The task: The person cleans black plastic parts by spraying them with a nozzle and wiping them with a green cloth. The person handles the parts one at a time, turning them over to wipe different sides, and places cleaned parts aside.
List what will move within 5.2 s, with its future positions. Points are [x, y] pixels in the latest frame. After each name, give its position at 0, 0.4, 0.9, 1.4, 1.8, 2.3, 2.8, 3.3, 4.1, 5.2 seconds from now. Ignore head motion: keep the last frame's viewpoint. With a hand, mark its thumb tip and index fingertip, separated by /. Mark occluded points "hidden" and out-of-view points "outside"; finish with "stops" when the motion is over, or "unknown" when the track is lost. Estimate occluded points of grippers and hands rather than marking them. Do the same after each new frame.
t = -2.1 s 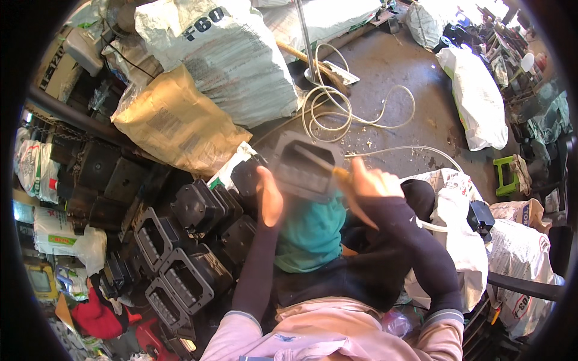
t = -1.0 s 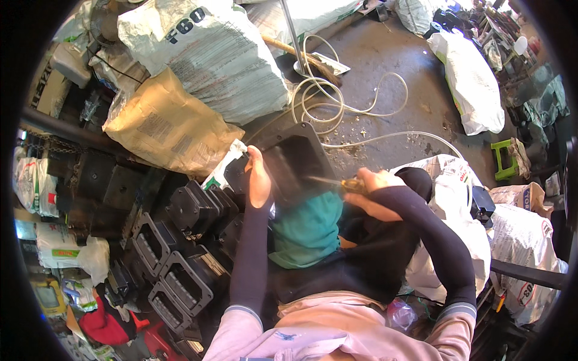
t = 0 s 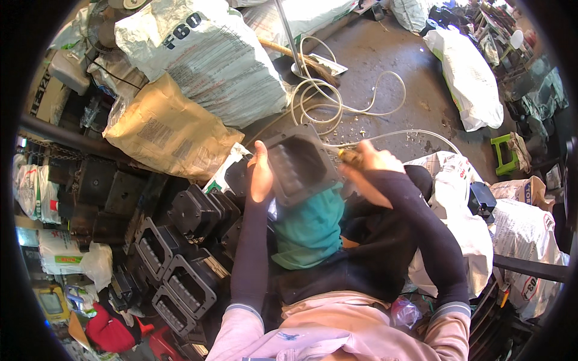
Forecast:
black square plastic housing: [297, 164] [295, 166] [296, 168] [298, 167] [297, 166] [295, 168] [289, 173] [292, 177] [296, 177] [297, 171]
yellow spray nozzle with hose: [350, 158] [345, 165] [349, 191] [353, 206] [356, 188] [339, 193] [343, 207] [352, 203] [371, 278] [370, 274]
green cloth: [308, 229] [308, 229] [308, 229] [308, 229] [308, 229] [308, 229] [308, 229] [308, 229] [308, 229] [334, 192]
left hand: [253, 142]/[272, 160] [254, 139]/[263, 146] [257, 139]/[274, 156] [255, 148]/[269, 165] [254, 148]/[266, 166] [241, 150]/[262, 150] [242, 152]/[260, 148] [249, 152]/[265, 156] [252, 150]/[266, 169] [290, 165]/[282, 145]
right hand: [337, 170]/[355, 153] [340, 176]/[355, 160] [346, 203]/[360, 187] [358, 219]/[369, 196] [371, 197]/[371, 180] [343, 202]/[356, 190] [339, 220]/[355, 203] [351, 215]/[365, 198] [370, 292]/[375, 265] [365, 193]/[358, 175]

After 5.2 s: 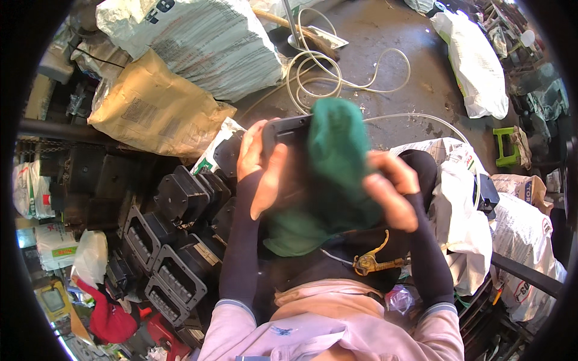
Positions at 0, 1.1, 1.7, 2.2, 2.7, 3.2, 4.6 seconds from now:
black square plastic housing: [291, 153] [307, 148] [306, 158] [315, 153] [305, 155] [298, 160] [314, 165]
green cloth: [332, 176] [320, 191] [306, 202] [309, 211] [308, 204] [308, 218] [303, 209]
left hand: [283, 146]/[274, 123] [295, 142]/[285, 127] [294, 155]/[288, 134] [311, 151]/[299, 133] [293, 136]/[287, 126] [276, 137]/[283, 138] [267, 156]/[286, 149]
right hand: [368, 182]/[360, 159] [344, 197]/[337, 180] [309, 221]/[298, 186] [323, 201]/[318, 189] [309, 213]/[295, 187] [304, 193]/[307, 158] [299, 191]/[295, 173]

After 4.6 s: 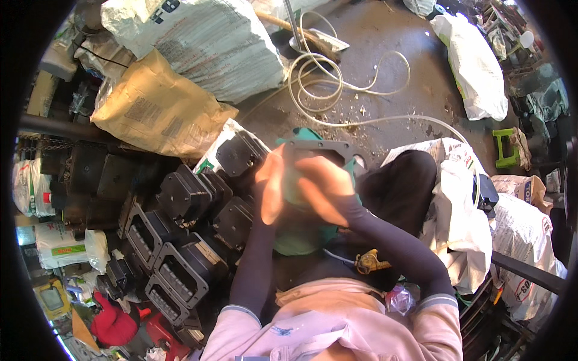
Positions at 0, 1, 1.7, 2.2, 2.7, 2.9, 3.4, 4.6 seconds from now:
black square plastic housing: [316, 164] [314, 179] [288, 158] [286, 136] [282, 127] [286, 130] [284, 135] [288, 145]
yellow spray nozzle with hose: [368, 263] [368, 263] [366, 263] [367, 217] [341, 193] [327, 181] [349, 152] [338, 145]
green cloth: [305, 206] [321, 221] [308, 217] stops
left hand: [269, 154]/[289, 148] [303, 169]/[296, 145] [256, 149]/[256, 132] [250, 129]/[258, 116] [244, 123]/[258, 116] [244, 127]/[254, 117] [249, 132]/[256, 124] [261, 128]/[257, 118]
right hand: [301, 189]/[298, 171] [341, 166]/[357, 144] [381, 269]/[368, 244] [385, 232]/[376, 194] [349, 206]/[359, 194] [337, 196]/[348, 183] [362, 167]/[368, 158] [336, 162]/[349, 153]

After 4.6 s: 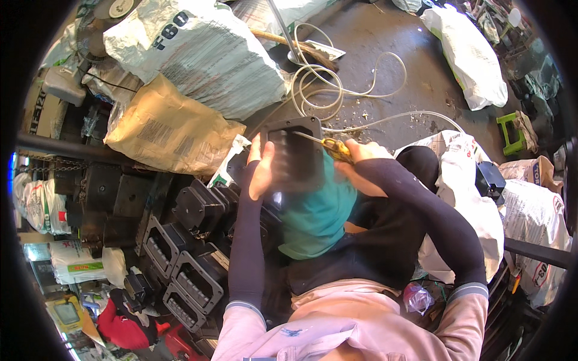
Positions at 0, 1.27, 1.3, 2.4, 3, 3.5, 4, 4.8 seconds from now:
black square plastic housing: [293, 154] [293, 154] [293, 153] [300, 150] [304, 148] [275, 150] [254, 169] [264, 183]
yellow spray nozzle with hose: [336, 148] [345, 161] [343, 168] [368, 169] [378, 195] [371, 209] [346, 214] [368, 190]
left hand: [265, 140]/[262, 132] [271, 144]/[259, 135] [273, 143]/[257, 135] [289, 146]/[264, 134] [301, 153]/[259, 136] [279, 150]/[274, 134] [238, 154]/[276, 139] [234, 160]/[256, 146]
right hand: [337, 165]/[349, 156] [346, 191]/[357, 177] [347, 186]/[359, 172] [377, 187]/[390, 176] [386, 212]/[400, 199] [374, 232]/[381, 209] [354, 229]/[367, 216] [373, 206]/[385, 192]

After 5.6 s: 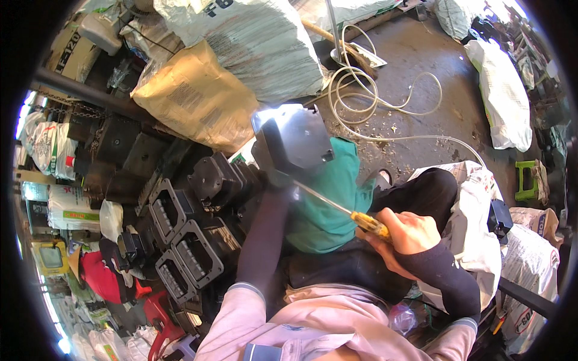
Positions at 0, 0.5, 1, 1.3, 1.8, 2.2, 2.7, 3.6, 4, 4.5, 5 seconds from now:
black square plastic housing: [292, 144] [279, 145] [301, 121] [315, 138] [324, 149] [329, 168] [186, 299] [184, 320] [177, 304] [177, 304] hidden
yellow spray nozzle with hose: [370, 225] [410, 191] [422, 196] [385, 200] [376, 206] [424, 163] [395, 162] [397, 160] [396, 166] [393, 179] [383, 189]
black square plastic housing: [267, 154] [267, 154] [267, 154] [267, 154] [267, 154] [267, 154] [267, 154] [267, 154] [267, 154] [267, 154] [275, 143]
left hand: [279, 128]/[298, 117] [270, 125]/[306, 114] [300, 126]/[274, 107] [311, 140]/[281, 115] [299, 137]/[297, 133] [312, 156]/[295, 145] [156, 312]/[140, 289] [187, 322]/[190, 322] [159, 326]/[160, 333] [288, 154]/[252, 148] [291, 144]/[255, 141]
right hand: [373, 241]/[384, 227] [404, 209]/[417, 200] [416, 217]/[427, 202] [389, 217]/[403, 205] [380, 224]/[394, 210] [416, 182]/[426, 170] [397, 172]/[393, 154] [396, 173]/[391, 151] [398, 178]/[393, 157] [394, 193]/[396, 169] [388, 203]/[391, 178]

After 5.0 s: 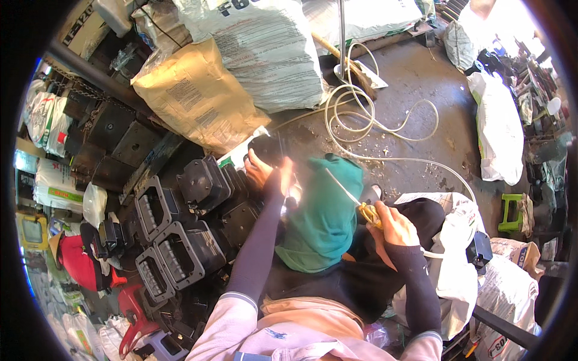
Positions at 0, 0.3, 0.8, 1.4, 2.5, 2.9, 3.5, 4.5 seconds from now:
yellow spray nozzle with hose: [369, 214] [360, 186] [387, 159] [407, 145] [419, 150] [405, 156] [372, 171] [374, 125]
black square plastic housing: [267, 153] [300, 107] [357, 109] [370, 116] [376, 114] [365, 111] [342, 110] [348, 108]
left hand: [283, 156]/[248, 148] [317, 115]/[273, 104] [365, 127]/[345, 90] [367, 145]/[378, 114] [374, 137]/[369, 108] [367, 129]/[349, 99] [338, 102]/[334, 106] [320, 107]/[339, 100]
right hand: [372, 227]/[379, 204] [370, 199]/[370, 184] [389, 174]/[397, 168] [406, 157]/[415, 152] [417, 159]/[429, 157] [402, 166]/[412, 165] [380, 187]/[388, 179] [378, 137]/[388, 134]

